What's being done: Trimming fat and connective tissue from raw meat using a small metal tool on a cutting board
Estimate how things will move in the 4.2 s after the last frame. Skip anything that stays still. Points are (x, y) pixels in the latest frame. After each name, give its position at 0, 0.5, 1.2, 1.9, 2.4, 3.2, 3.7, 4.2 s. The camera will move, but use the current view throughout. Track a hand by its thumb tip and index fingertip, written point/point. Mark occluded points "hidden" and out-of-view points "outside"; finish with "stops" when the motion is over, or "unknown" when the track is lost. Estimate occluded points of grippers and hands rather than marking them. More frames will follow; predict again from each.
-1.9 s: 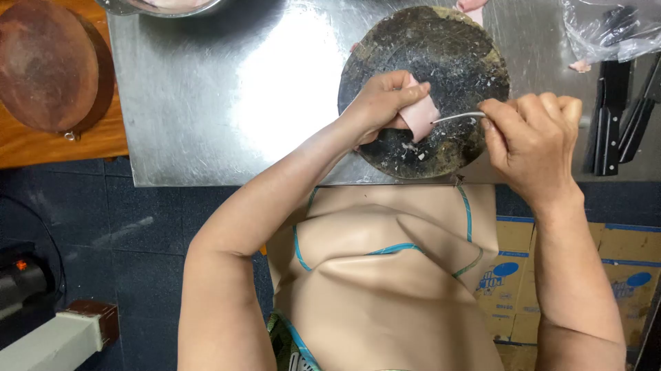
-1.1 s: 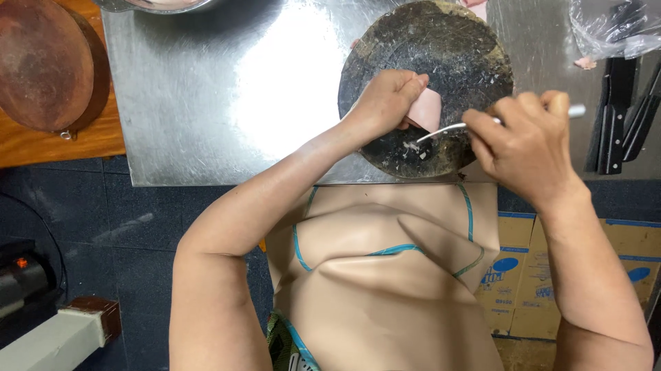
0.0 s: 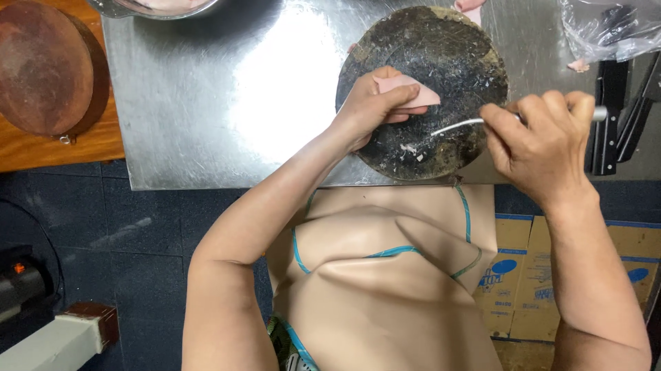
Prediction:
curved metal scraping tool: (516, 120) (506, 80) (526, 91) (514, 107) (507, 101) (528, 101) (539, 102) (500, 65)
small pink pork skin piece: (409, 92) (425, 105) (408, 104) (409, 118) (410, 104) hidden hidden hidden
long pink pork skin piece: (470, 8) (470, 8) (470, 8) (470, 8) (470, 8) outside (508, 1) (447, 63)
left hand: (419, 89)/(411, 86) (411, 101)/(443, 86) (395, 101)/(425, 82) (401, 101)/(437, 87) (398, 90)/(435, 72) outside (506, 17)/(516, 8) (396, 87)/(444, 112)
right hand: (489, 113)/(487, 115) (473, 79)/(461, 80) (490, 88)/(483, 90) (482, 112)/(477, 109) (473, 97)/(471, 96) (478, 166)/(473, 157) (522, 87)/(535, 68) (459, 62)/(473, 50)

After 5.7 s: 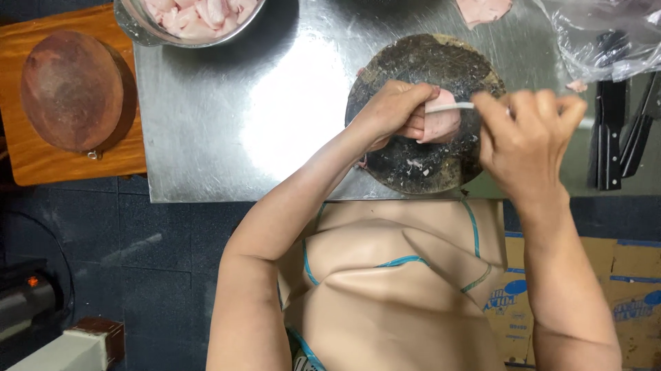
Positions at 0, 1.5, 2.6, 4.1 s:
curved metal scraping tool: (506, 111) (486, 119) (515, 125) (516, 102)
long pink pork skin piece: (440, 115) (425, 110) (428, 110) (433, 112)
left hand: (437, 90)/(439, 108) (428, 83)/(439, 90) (438, 91)/(433, 107) (447, 104)/(447, 114)
right hand: (496, 106)/(478, 99) (466, 117)/(456, 114) (490, 127)/(478, 129) (490, 102)/(479, 105)

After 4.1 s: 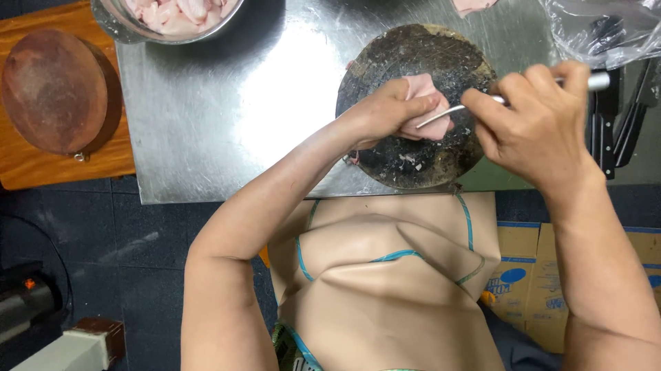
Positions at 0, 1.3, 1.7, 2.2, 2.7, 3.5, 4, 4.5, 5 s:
curved metal scraping tool: (510, 98) (500, 109) (477, 114) (516, 103) (534, 97) (497, 106) (490, 116) (503, 97) (490, 118)
long pink pork skin piece: (427, 107) (424, 106) (458, 76) (480, 108) (458, 115) (422, 123) (409, 117) (413, 106) (399, 94)
left hand: (440, 100)/(440, 110) (439, 75)/(443, 87) (444, 52)/(486, 61) (425, 134)/(433, 64) (465, 77)/(458, 99) (424, 86)/(422, 107) (408, 81)/(413, 106) (411, 88)/(421, 104) (388, 59)/(420, 79)
right hand: (484, 97)/(472, 101) (477, 107)/(471, 107) (462, 103)/(469, 81) (478, 123)/(541, 123) (529, 104)/(523, 85) (467, 104)/(458, 107) (468, 115)/(452, 118) (475, 98)/(465, 98) (465, 122)/(455, 122)

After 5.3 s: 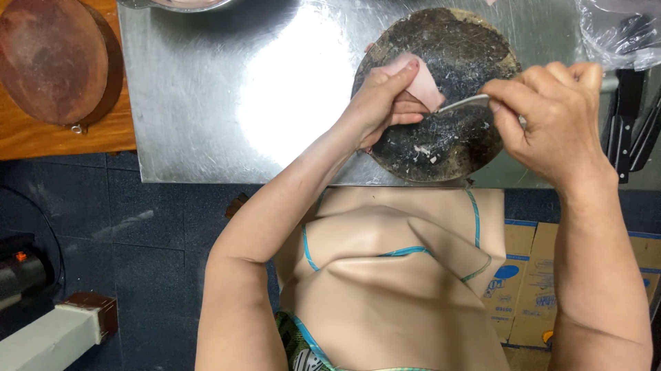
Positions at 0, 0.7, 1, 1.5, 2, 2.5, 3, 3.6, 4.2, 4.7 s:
curved metal scraping tool: (523, 93) (514, 82) (513, 94) (504, 85) (493, 96) (481, 105) (481, 138) (441, 120) stops
long pink pork skin piece: (418, 81) (429, 99) (423, 92) (423, 100) (418, 95) (425, 127) (435, 132) (415, 138) stops
left hand: (419, 65)/(429, 75) (434, 76)/(437, 98) (426, 70)/(432, 91) (430, 84)/(426, 97) (426, 74)/(421, 90) (408, 158)/(424, 153) (408, 143)/(419, 135) (375, 121)/(393, 108) (382, 110)/(392, 97) (389, 112)/(394, 99)
right hand: (494, 96)/(483, 94) (484, 88)/(471, 89) (483, 96)/(471, 103) (475, 85)/(461, 90) (466, 101)/(454, 99) (443, 116)/(439, 75) (447, 142)/(457, 138) (437, 123)/(431, 114) (431, 117)/(421, 107) (436, 118)/(424, 110)

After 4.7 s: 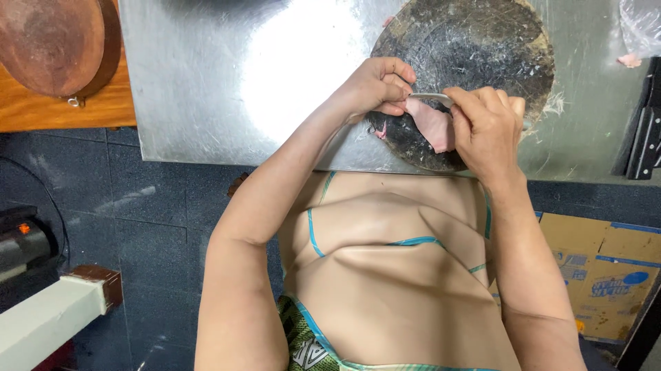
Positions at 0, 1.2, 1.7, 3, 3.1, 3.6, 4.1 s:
curved metal scraping tool: (465, 103) (468, 117) (521, 88) (503, 106) (509, 101) (504, 89) (525, 90)
long pink pork skin piece: (431, 123) (426, 118) (443, 127) (440, 114) (437, 117) (433, 110) (436, 88)
left hand: (406, 95)/(412, 81) (403, 89)/(410, 76) (430, 101)/(444, 83) (423, 86)/(435, 70) (419, 89)/(435, 70) (425, 79)/(433, 65) (429, 74)/(442, 55)
right hand: (458, 104)/(445, 94) (451, 116)/(437, 113) (512, 90)/(482, 90) (487, 111)/(465, 105) (494, 100)/(471, 102) (491, 87)/(466, 84) (503, 87)/(484, 84)

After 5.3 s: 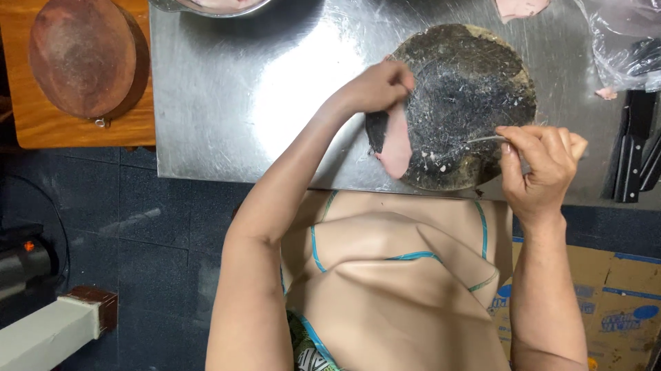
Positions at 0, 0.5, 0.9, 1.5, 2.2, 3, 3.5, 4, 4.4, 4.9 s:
curved metal scraping tool: (525, 142) (497, 136) (499, 135) (494, 123) (501, 112) (515, 129) (514, 139) (518, 107) (511, 131) (519, 132)
long pink pork skin piece: (397, 139) (396, 146) (418, 138) (429, 129) (432, 127) (437, 110) (438, 99) (441, 112) (443, 111) (443, 84)
left hand: (399, 89)/(410, 89) (396, 113)/(389, 112) (428, 109)/(420, 119) (428, 108)/(428, 116) (429, 94)/(424, 103) (434, 80)/(433, 88) (436, 84)/(433, 80) (447, 88)/(445, 111) (447, 84)/(435, 107) (443, 66)/(449, 76)
right hand: (509, 141)/(498, 132) (482, 136)/(472, 126) (481, 133)/(470, 125) (477, 121)/(461, 118) (481, 111)/(465, 104) (495, 134)/(476, 130) (488, 140)/(478, 133) (497, 105)/(479, 99) (489, 135)/(475, 130) (496, 137)/(484, 125)

